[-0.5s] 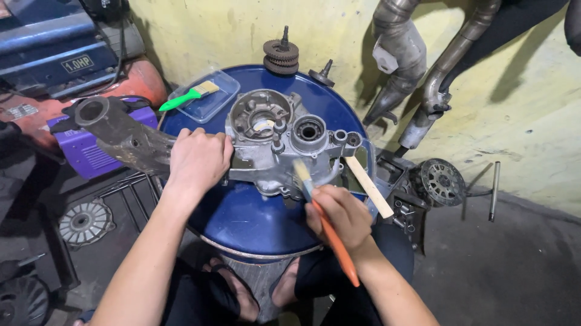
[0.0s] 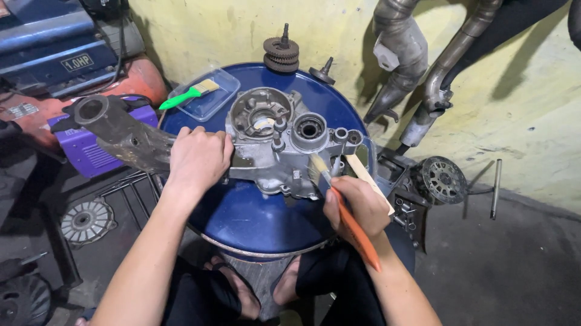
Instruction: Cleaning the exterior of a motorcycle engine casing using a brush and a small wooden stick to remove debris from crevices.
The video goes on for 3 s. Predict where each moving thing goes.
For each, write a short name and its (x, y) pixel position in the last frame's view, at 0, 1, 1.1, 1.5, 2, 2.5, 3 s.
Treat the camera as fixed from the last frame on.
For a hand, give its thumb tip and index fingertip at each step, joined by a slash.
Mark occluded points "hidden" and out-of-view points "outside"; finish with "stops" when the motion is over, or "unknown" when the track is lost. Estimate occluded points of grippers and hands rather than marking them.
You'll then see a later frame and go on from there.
orange-handled paintbrush: (346, 213) (337, 223) (331, 228) (349, 219) (376, 205) (337, 229) (339, 224)
right hand: (326, 195)/(330, 186) (322, 201)/(320, 194) (314, 205)/(312, 199) (328, 201)/(329, 195) (357, 180)/(353, 178) (322, 207)/(319, 202) (320, 206)/(316, 201)

